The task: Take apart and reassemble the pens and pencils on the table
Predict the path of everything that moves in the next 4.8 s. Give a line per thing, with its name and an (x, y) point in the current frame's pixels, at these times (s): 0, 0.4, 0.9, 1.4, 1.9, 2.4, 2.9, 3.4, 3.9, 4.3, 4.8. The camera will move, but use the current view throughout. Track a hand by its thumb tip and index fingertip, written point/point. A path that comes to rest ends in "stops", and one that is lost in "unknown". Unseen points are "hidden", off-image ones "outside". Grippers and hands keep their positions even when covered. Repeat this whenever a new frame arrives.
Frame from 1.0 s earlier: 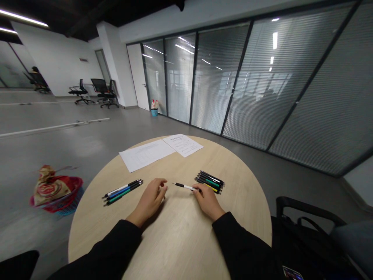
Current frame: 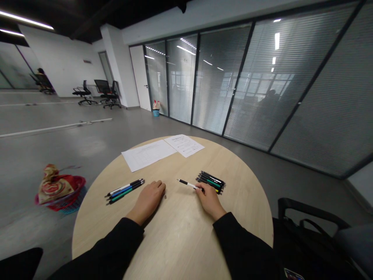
white pen with black grip: (189, 184) (187, 186) (184, 188) (184, 189) (183, 191) (188, 184) (186, 185) (185, 188) stops
white pen's metal tip cone: (165, 197) (165, 197) (165, 197) hidden hidden hidden hidden (169, 187) (171, 189) stops
left hand: (164, 190)/(164, 194) (163, 182)/(164, 181) (169, 183)/(167, 186) (171, 184)/(169, 188) (172, 188)/(173, 186) (166, 193)/(170, 187) (169, 190)/(170, 191) (171, 185)/(169, 191) (173, 187)/(170, 194) (173, 186)/(168, 196) (175, 192)/(173, 185)

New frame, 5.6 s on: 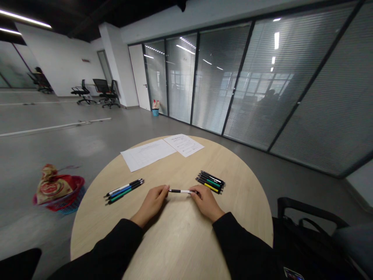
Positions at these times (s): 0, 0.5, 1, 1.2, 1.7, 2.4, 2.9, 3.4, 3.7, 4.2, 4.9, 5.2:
white pen with black grip: (182, 191) (182, 191) (181, 191) (181, 191) (178, 192) (172, 199) (175, 197) (198, 188) (204, 187) stops
left hand: (172, 187)/(166, 198) (172, 187)/(167, 198) (170, 186)/(169, 191) (171, 186)/(164, 199) (170, 184)/(167, 192) (173, 186)/(173, 190) (173, 186)/(170, 190) (166, 188)/(166, 191) (150, 183)/(150, 183) (137, 182)/(139, 182) (138, 184)/(140, 184) (137, 184)/(140, 185)
right hand: (191, 193)/(187, 193) (191, 193)/(188, 193) (191, 195)/(187, 195) (190, 195)/(186, 195) (188, 199)/(182, 193) (168, 225)/(164, 215) (176, 212)/(173, 200) (203, 192)/(203, 192) (210, 190)/(210, 190) (211, 191)/(211, 187) (207, 187)/(207, 184) (206, 187)/(205, 184)

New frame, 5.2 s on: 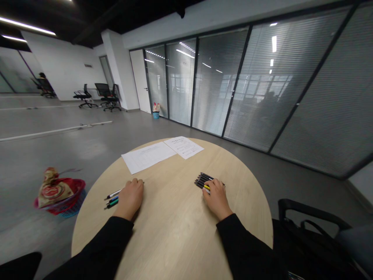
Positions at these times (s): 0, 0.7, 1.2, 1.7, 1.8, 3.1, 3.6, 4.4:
green pen with black grip: (115, 204) (152, 199) (183, 196) (183, 194) (183, 195) (183, 193) (181, 194) (183, 191)
left hand: (138, 186)/(140, 187) (141, 183)/(145, 177) (174, 195)/(175, 192) (173, 192)/(169, 203) (172, 190)/(169, 204) (173, 191)/(171, 198) (171, 189)/(164, 203) (170, 188)/(167, 195)
right hand: (206, 189)/(204, 185) (202, 189)/(201, 186) (186, 199)/(182, 191) (192, 196)/(190, 197) stops

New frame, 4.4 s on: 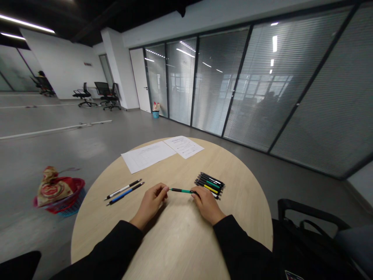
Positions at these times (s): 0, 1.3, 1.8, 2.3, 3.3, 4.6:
thin ink refill: hidden (170, 186) (169, 191) (170, 190) (173, 188) (181, 197)
left hand: (170, 187)/(167, 194) (168, 196)/(163, 202) (170, 192)/(171, 185) (171, 194)/(173, 195) (166, 191)/(167, 192) (157, 185)/(160, 188)
right hand: (193, 194)/(189, 194) (194, 193)/(190, 192) (194, 195)/(190, 195) (194, 194)/(190, 193) (195, 198)/(194, 197) (198, 191)/(198, 197)

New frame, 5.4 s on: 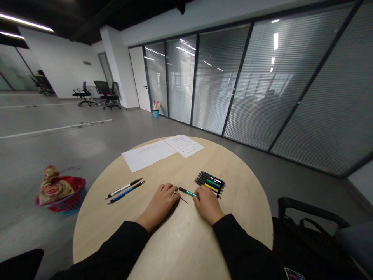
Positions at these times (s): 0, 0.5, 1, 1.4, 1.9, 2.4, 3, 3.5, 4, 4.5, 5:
green pen with black grip: (189, 193) (191, 189) (192, 186) (191, 185) (195, 181) (194, 182) (188, 189) (193, 183) (194, 183) (188, 189) (187, 190)
thin ink refill: (182, 199) (183, 197) (182, 201) (184, 196) (175, 179) (175, 180) (175, 186) (182, 175) (188, 171) (176, 184) (174, 187)
left hand: (177, 198)/(178, 198) (178, 194)/(177, 198) (178, 196)/(177, 200) (179, 195)/(177, 199) (166, 185)/(170, 184) (163, 186)/(170, 183) (171, 187)/(177, 178) (172, 196)/(173, 199) (172, 191)/(172, 194) (168, 187)/(169, 188) (170, 187)/(171, 189)
right hand: (196, 196)/(195, 198) (199, 193)/(197, 194) (199, 191)/(198, 192) (198, 191)/(198, 192) (202, 187)/(200, 187) (202, 187)/(199, 188) (196, 193)/(193, 192) (199, 189)/(195, 186) (196, 192)/(193, 189) (196, 194)/(190, 193) (196, 195)/(190, 193)

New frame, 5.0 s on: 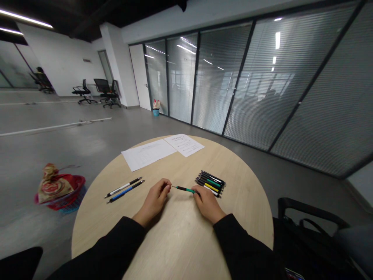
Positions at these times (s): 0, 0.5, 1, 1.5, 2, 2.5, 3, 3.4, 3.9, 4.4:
left hand: (170, 186)/(171, 188) (175, 189)/(174, 182) (172, 189)/(175, 184) (167, 193)/(170, 197) (171, 190)/(170, 190) (171, 184)/(166, 195) (173, 186)/(168, 198) (173, 185)/(167, 197) (174, 189)/(173, 188) (173, 188)/(169, 197)

